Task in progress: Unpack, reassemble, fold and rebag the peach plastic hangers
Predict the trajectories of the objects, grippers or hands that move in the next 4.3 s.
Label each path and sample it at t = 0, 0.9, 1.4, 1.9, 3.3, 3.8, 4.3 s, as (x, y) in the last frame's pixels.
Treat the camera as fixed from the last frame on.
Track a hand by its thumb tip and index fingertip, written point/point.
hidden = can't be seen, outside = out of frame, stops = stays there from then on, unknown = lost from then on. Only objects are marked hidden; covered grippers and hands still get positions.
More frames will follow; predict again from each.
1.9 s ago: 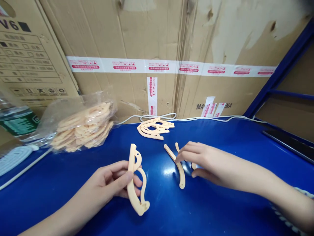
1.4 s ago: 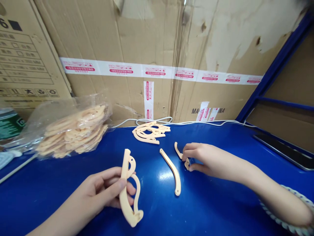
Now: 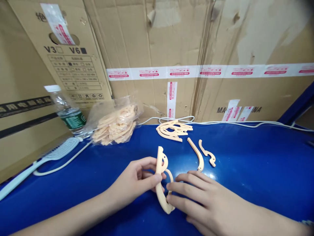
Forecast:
peach curved hanger arm: (159, 184) (153, 194) (150, 173) (169, 187) (150, 164) (149, 176) (155, 178)
peach hanger hook: (171, 178) (186, 224) (151, 232) (151, 221) (145, 193) (169, 174) (174, 166)
peach hanger extension with clip: (164, 163) (162, 185) (193, 202) (204, 213) (215, 146) (207, 151) (208, 155)
left hand: (166, 177)/(167, 170) (165, 179)/(168, 167) (157, 173)/(164, 164) (167, 190)/(165, 188) (157, 160)/(156, 172) (155, 157)/(153, 159) (159, 160)/(152, 161)
right hand: (187, 218)/(164, 207) (189, 200)/(174, 173) (185, 172)/(176, 175) (177, 188)/(182, 206) (214, 148)/(214, 159) (210, 149)/(204, 156) (199, 174)/(185, 167)

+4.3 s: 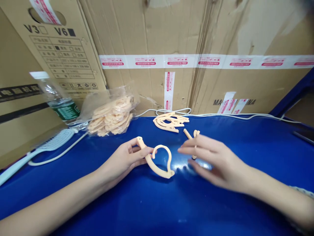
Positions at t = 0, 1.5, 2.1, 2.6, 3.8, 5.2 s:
peach curved hanger arm: (151, 164) (148, 160) (150, 161) (151, 160) (162, 146) (156, 142)
peach hanger hook: (169, 153) (181, 162) (179, 165) (179, 165) (178, 140) (182, 142)
left hand: (155, 147)/(148, 149) (165, 181)/(164, 188) (163, 179)/(163, 192) (161, 179)/(162, 193) (154, 160)/(162, 164) (157, 174)/(168, 161)
right hand: (193, 159)/(180, 153) (174, 196)/(171, 186) (171, 203)/(172, 194) (172, 204)/(172, 196) (181, 156)/(174, 156) (193, 147)/(184, 142)

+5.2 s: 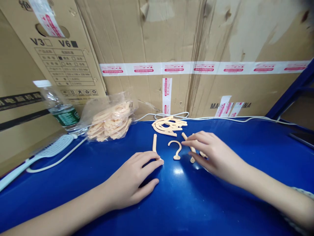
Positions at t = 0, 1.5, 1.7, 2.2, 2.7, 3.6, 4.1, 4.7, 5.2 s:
peach curved hanger arm: hidden hidden hidden hidden hidden hidden (170, 122) (173, 120) (181, 164)
left hand: (155, 179)/(166, 166) (156, 177)/(167, 165) (156, 178)/(166, 165) (155, 177)/(167, 163) (155, 177)/(167, 164) (153, 179)/(166, 168) (151, 182)/(165, 170) (151, 182)/(164, 172) (154, 170)/(159, 150)
right hand: (191, 151)/(182, 146) (201, 150)/(194, 146) (188, 168)/(176, 160) (196, 153)/(187, 148) unknown

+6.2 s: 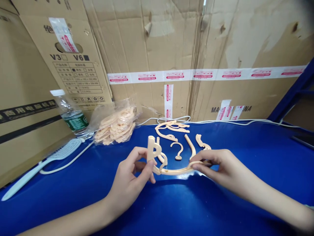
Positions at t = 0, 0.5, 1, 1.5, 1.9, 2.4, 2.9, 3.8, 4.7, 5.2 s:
peach curved hanger arm: (152, 161) (165, 178) (155, 213) (156, 226) (157, 234) (142, 203) (152, 186) (160, 184) (161, 173) (157, 172)
peach hanger hook: (164, 159) (162, 176) (159, 195) (156, 217) (156, 226) (157, 198) (167, 193) hidden (175, 165) (169, 160)
peach hanger extension with clip: (199, 163) (203, 152) (200, 170) (208, 198) (211, 230) (205, 126) (205, 144) (203, 144) stops
peach curved hanger arm: (176, 172) (171, 181) (164, 188) (168, 187) (170, 191) (160, 187) (171, 183) (171, 169) (195, 158) (206, 151)
peach hanger extension with clip: (157, 149) hidden hidden hidden hidden hidden (157, 166) hidden (157, 157) (153, 153)
left hand: (155, 160)/(155, 160) (163, 176)/(162, 178) (175, 185)/(176, 186) (171, 186)/(176, 196) (171, 192)/(174, 201) (167, 167)/(170, 171) (163, 158)/(167, 155) (166, 164)/(169, 167) (163, 160)/(166, 163) (159, 155)/(162, 159)
right hand: (192, 163)/(191, 169) (189, 166)/(198, 163) (182, 177)/(185, 180) (186, 187)/(176, 191) (191, 209)/(174, 212) (205, 136)/(199, 134) (207, 142)/(202, 140) (181, 200)/(175, 202) (185, 175)/(190, 186) (193, 169)/(192, 176)

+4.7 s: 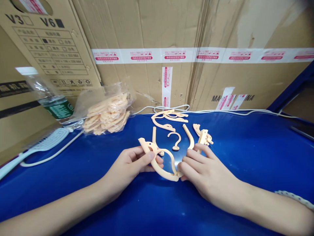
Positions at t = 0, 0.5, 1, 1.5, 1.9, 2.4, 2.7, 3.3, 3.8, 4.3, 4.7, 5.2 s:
peach curved hanger arm: (156, 166) (152, 165) (153, 164) (153, 164) (153, 164) (153, 170) (151, 177) (157, 155) (169, 172) (169, 172) (168, 172) (155, 160)
peach hanger hook: (172, 157) (166, 152) (167, 152) (168, 153) (168, 153) (179, 181) (181, 191) (154, 185) (155, 192) (156, 199) (154, 202) (149, 190)
peach curved hanger arm: (196, 151) (210, 142) (190, 133) (189, 132) (192, 134) (197, 138) stops
peach hanger extension with clip: (152, 148) (148, 144) (149, 143) (149, 143) (149, 143) (155, 148) (161, 152) (194, 172) (199, 194) (192, 180) (191, 179) (206, 173)
left hand: (159, 152)/(162, 154) (155, 146)/(158, 150) (156, 145)/(158, 150) (156, 145)/(158, 149) (155, 146)/(159, 148) (160, 155)/(162, 149) (161, 159)/(166, 153) (152, 157)/(162, 147) (165, 173)/(163, 169) (167, 175)/(159, 177) (165, 175)/(159, 178) (160, 157)/(159, 169)
right hand: (183, 167)/(187, 178) (193, 161)/(190, 169) (190, 149)/(185, 153) (188, 146)/(183, 148) (192, 153)/(185, 150) (184, 183)/(170, 180) (183, 178)/(168, 158) (181, 154)/(177, 150) (173, 177)/(182, 193) (176, 182)/(195, 197) (176, 183)/(193, 198) (190, 156)/(194, 167)

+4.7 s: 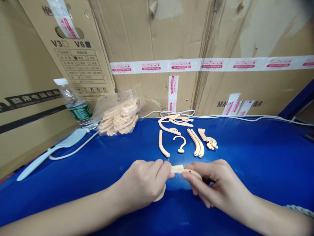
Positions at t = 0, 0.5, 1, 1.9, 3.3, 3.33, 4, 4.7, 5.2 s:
peach curved hanger arm: (174, 169) (162, 158) (157, 170) (162, 173) (150, 161) (150, 160) (151, 136) (160, 141) (158, 143)
peach hanger hook: (161, 194) (157, 184) (177, 166) (176, 164) (192, 166) (192, 166) (195, 153) (182, 140) (183, 145)
peach hanger extension with clip: (194, 176) (207, 171) (209, 136) stops
left hand: (171, 171)/(166, 175) (167, 156)/(166, 167) (165, 151)/(162, 155) (169, 154)/(164, 156) (168, 187)/(172, 197) (168, 187)/(173, 197) (155, 148)/(164, 149) (164, 163)/(172, 160) (162, 163)/(170, 163)
right hand: (181, 179)/(196, 194) (193, 155)/(197, 166) (213, 132)/(205, 135) (185, 194)/(174, 181) (181, 196)/(186, 196) (181, 197)/(186, 197) (185, 163)/(186, 162) (186, 146)/(183, 141) (220, 121)/(217, 124)

